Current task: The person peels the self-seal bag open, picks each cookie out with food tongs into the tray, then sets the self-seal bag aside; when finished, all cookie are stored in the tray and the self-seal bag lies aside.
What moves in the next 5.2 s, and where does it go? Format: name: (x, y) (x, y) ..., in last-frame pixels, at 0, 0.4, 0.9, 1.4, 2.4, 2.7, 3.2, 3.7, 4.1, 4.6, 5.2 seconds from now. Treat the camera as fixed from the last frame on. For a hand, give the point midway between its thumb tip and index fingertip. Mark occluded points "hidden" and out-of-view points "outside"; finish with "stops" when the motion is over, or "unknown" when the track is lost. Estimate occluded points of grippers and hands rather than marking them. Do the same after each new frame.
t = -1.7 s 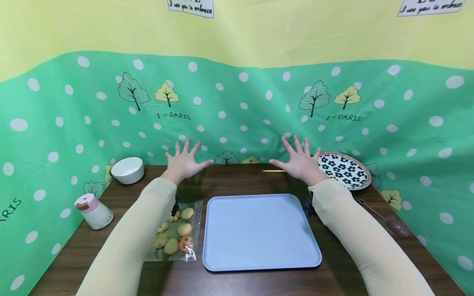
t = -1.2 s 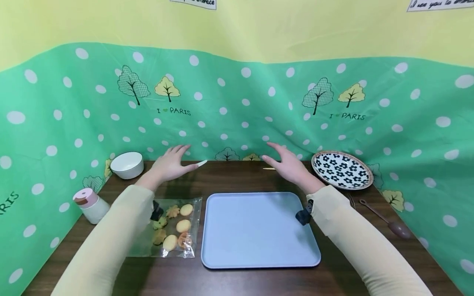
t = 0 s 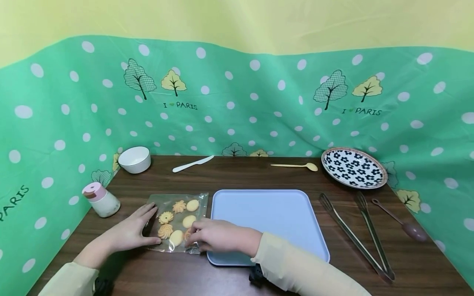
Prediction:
right hand: (198, 250) (198, 252) (199, 249) (200, 247) (205, 225) (204, 225) (212, 221) (213, 215) (214, 224) (213, 229) (214, 230)

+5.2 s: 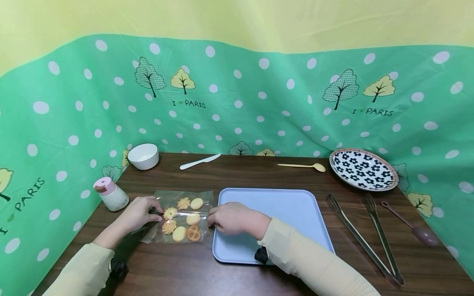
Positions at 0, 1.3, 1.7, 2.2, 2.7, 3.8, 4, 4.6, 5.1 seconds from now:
left hand: (168, 218) (169, 217) (169, 219) (168, 214) (162, 213) (160, 210) (160, 210) (160, 210) (160, 214)
right hand: (220, 228) (221, 229) (221, 230) (221, 230) (220, 229) (217, 212) (222, 205) (223, 230) (307, 218)

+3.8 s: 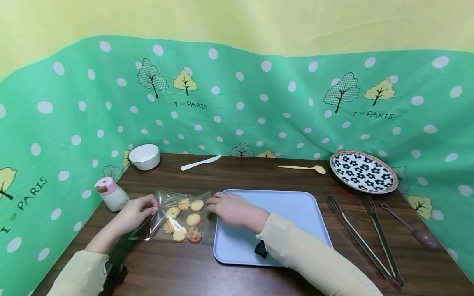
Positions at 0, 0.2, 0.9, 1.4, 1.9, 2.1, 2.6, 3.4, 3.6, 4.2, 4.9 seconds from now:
metal food tongs: (372, 238) (372, 238) (372, 238) (372, 238) (367, 233) (366, 230) (342, 213) (250, 211) (241, 213) (228, 215) (228, 213)
right hand: (218, 213) (223, 206) (224, 230) (308, 219) (384, 236) (384, 239) (356, 221) (261, 216) (250, 215) (236, 217) (237, 215)

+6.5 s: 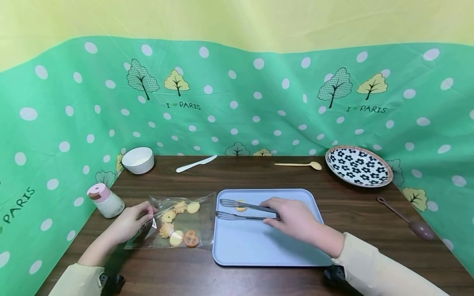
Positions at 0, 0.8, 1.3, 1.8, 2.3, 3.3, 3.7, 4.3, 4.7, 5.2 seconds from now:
metal food tongs: (258, 213) (225, 222) (227, 224) (227, 224) (229, 223) (227, 224) (232, 220) (266, 209) (292, 208) (296, 211)
brown pretzel-shaped cookie: (191, 239) (191, 239) (194, 234) (194, 234) (196, 238) (196, 227) (199, 223) (232, 205) (257, 201) (262, 202)
right hand: (269, 215) (236, 223) (239, 224) (239, 225) (241, 224) (239, 227) (243, 222) (280, 212) (305, 212) (309, 214)

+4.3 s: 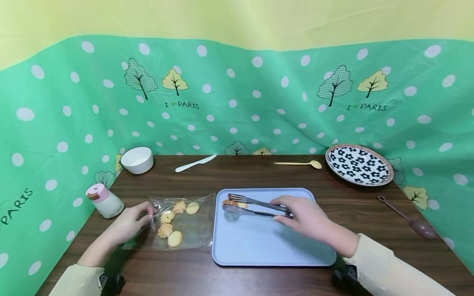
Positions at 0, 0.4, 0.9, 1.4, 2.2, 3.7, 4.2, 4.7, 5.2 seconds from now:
metal food tongs: (265, 209) (291, 208) (295, 211) (271, 210) (229, 214) (220, 211) (223, 214) (221, 216) (226, 214)
brown pretzel-shaped cookie: (231, 205) (257, 201) (261, 202) stops
right hand: (280, 212) (305, 212) (309, 214) (285, 214) (238, 216) (230, 216) (233, 218) (230, 220) (235, 217)

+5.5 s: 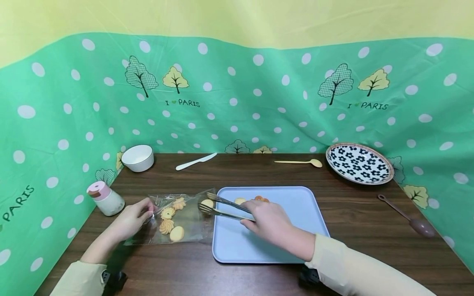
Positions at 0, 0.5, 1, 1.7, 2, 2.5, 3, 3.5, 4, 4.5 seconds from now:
metal food tongs: (238, 212) (269, 211) (302, 212) (312, 215) (305, 213) (260, 219) (234, 215) (217, 223) (216, 220) (212, 221)
round pale cookie: (207, 205) (238, 199) (272, 197) (282, 201) stops
round pale cookie: (177, 234) (177, 234) (177, 234) (177, 234) (177, 234) (177, 234) (177, 234) (177, 234) (179, 226) (180, 224)
right hand: (248, 216) (283, 216) (318, 218) (327, 222) (319, 219) (271, 223) (242, 219) (227, 226) (226, 222) (222, 222)

